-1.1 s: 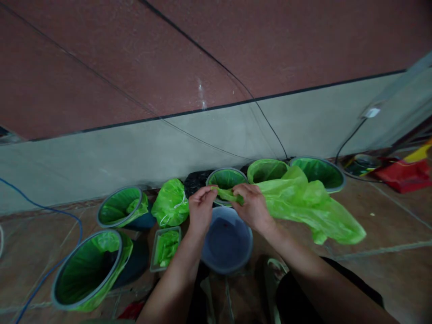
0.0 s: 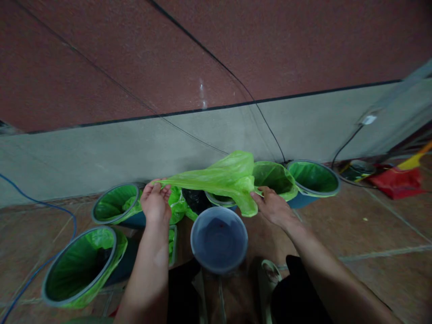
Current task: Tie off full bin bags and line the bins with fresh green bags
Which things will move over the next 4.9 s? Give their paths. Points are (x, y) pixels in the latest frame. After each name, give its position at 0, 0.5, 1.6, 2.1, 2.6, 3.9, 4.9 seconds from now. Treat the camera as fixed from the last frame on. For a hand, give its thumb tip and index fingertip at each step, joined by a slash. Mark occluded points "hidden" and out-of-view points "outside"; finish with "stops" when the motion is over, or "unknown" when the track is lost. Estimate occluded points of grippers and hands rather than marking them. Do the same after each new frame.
empty green bin bag: (223, 180) (217, 190) (253, 191) (250, 210) (248, 212) (224, 193) (220, 189)
left hand: (162, 183)/(159, 183) (155, 185)/(153, 184) (170, 183)/(168, 184) (179, 185)/(170, 179) (237, 200)/(236, 190) (173, 178)/(177, 177) (158, 183)/(158, 181)

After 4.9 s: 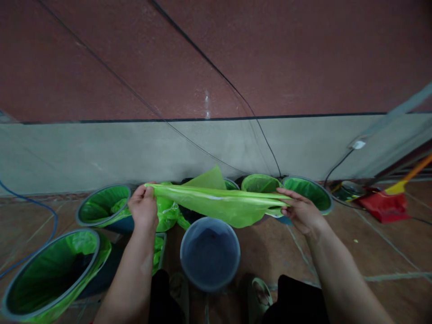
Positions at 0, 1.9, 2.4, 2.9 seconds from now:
empty green bin bag: (217, 199) hidden hidden (213, 231)
right hand: (277, 199)/(277, 191) (222, 202)/(211, 211) unknown

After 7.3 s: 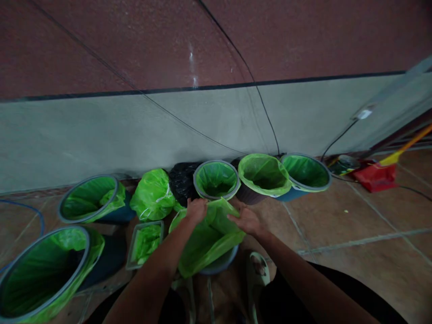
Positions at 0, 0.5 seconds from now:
left hand: (206, 207)/(208, 207) (198, 225)/(198, 231)

